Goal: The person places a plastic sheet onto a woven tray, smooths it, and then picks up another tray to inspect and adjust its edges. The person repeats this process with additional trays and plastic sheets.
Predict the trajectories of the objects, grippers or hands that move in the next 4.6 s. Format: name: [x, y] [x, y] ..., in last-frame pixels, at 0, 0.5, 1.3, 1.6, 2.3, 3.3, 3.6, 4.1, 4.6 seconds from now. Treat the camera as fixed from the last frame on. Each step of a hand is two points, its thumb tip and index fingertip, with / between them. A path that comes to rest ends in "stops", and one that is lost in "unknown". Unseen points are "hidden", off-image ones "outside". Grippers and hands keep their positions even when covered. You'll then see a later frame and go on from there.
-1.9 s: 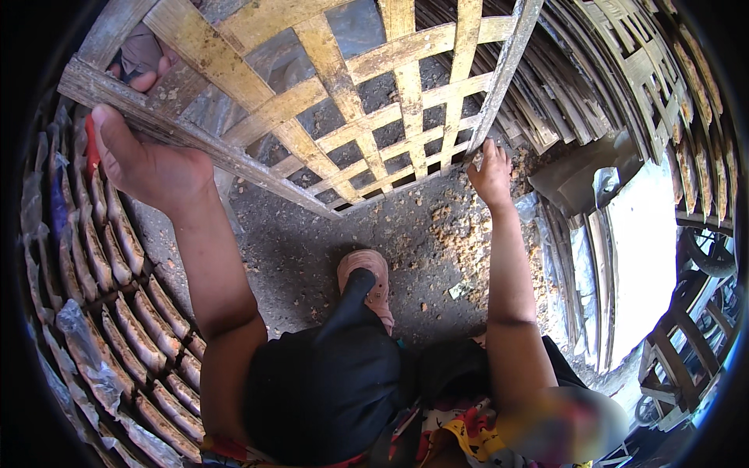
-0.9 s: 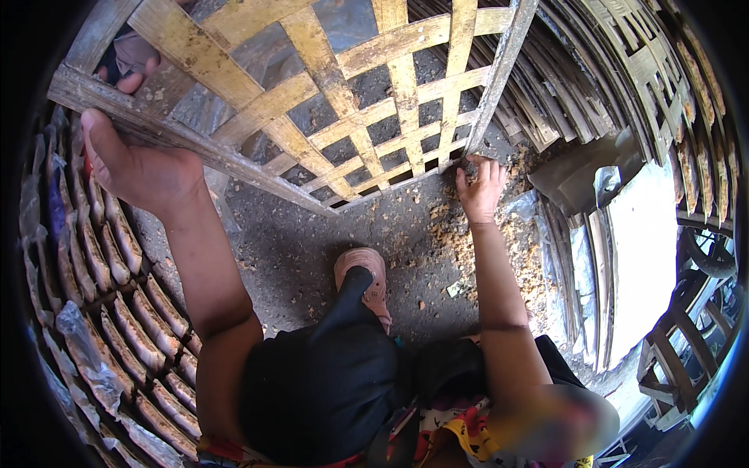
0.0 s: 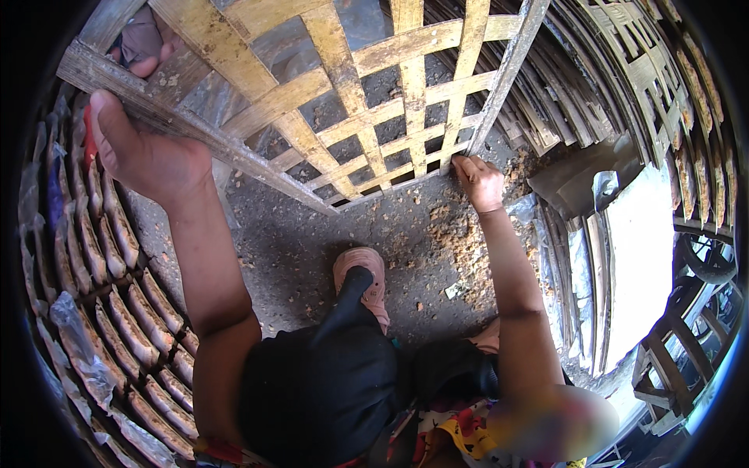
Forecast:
woven bamboo lattice tray: [353, 89] [353, 87] [362, 97] [359, 97] [364, 82] [385, 66] [392, 69] [400, 72] [411, 79]
left hand: [91, 108]/[121, 61] [90, 120]/[115, 69] [91, 123]/[113, 71] [86, 138]/[106, 77] [90, 144]/[106, 82] [87, 170]/[104, 103] [83, 174]/[100, 105] [89, 173]/[100, 108] [93, 184]/[102, 116]
right hand: [461, 163]/[460, 164] [493, 144]/[500, 131] [490, 113]/[510, 86] [480, 140]/[491, 111] [478, 148]/[499, 119] [518, 88]/[536, 81] [505, 87]/[536, 89] [520, 100]/[548, 65] [575, 88]/[585, 51]

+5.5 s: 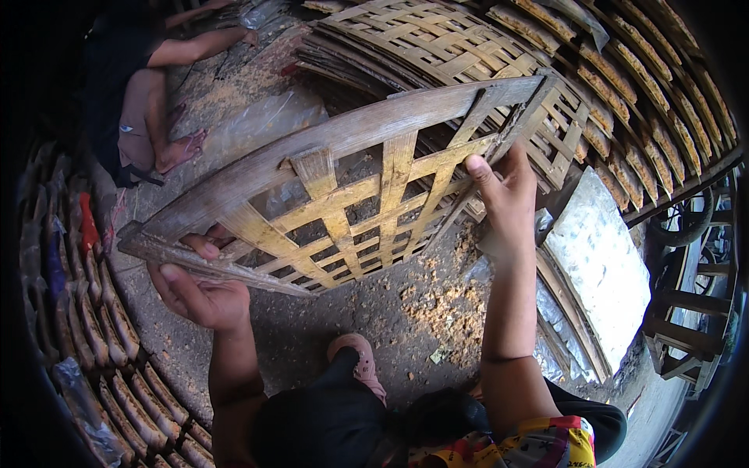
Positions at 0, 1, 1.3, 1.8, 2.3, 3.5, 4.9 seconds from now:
woven bamboo lattice tray: [363, 201] [365, 198] [365, 197] [361, 193] [359, 189] [345, 191] [357, 208]
left hand: [161, 270]/[157, 222] [162, 262]/[159, 215] [162, 261]/[157, 216] [163, 261]/[161, 214] [164, 264]/[159, 219] [212, 231]/[185, 194] [255, 235]/[220, 211]
right hand: [470, 154]/[488, 135] [454, 165]/[497, 111] [496, 142]/[508, 117] [491, 147]/[513, 109] [501, 123]/[515, 104] [493, 140]/[504, 110] [508, 191]/[517, 165]

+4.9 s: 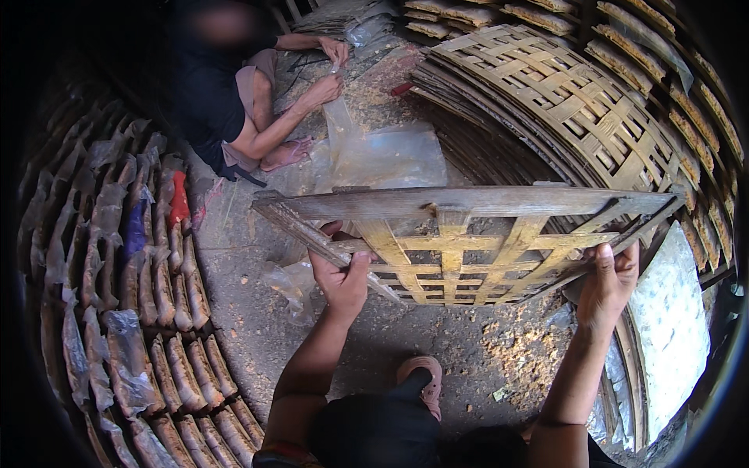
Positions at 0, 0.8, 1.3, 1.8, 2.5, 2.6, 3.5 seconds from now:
woven bamboo lattice tray: [466, 243] [494, 218] [495, 210] [491, 204] [489, 207] [489, 210] [493, 212]
left hand: [362, 251]/[332, 223] [401, 225]/[378, 190] [399, 223]/[384, 190] [383, 208]/[378, 195] [377, 213]/[378, 200] [378, 220]/[380, 207] [374, 227]/[373, 209]
right hand: [600, 246]/[611, 220] [620, 247]/[631, 227] [615, 232]/[621, 222] [537, 284]/[538, 279] [386, 256]/[375, 203] [387, 257]/[379, 205] [389, 232]/[395, 221]

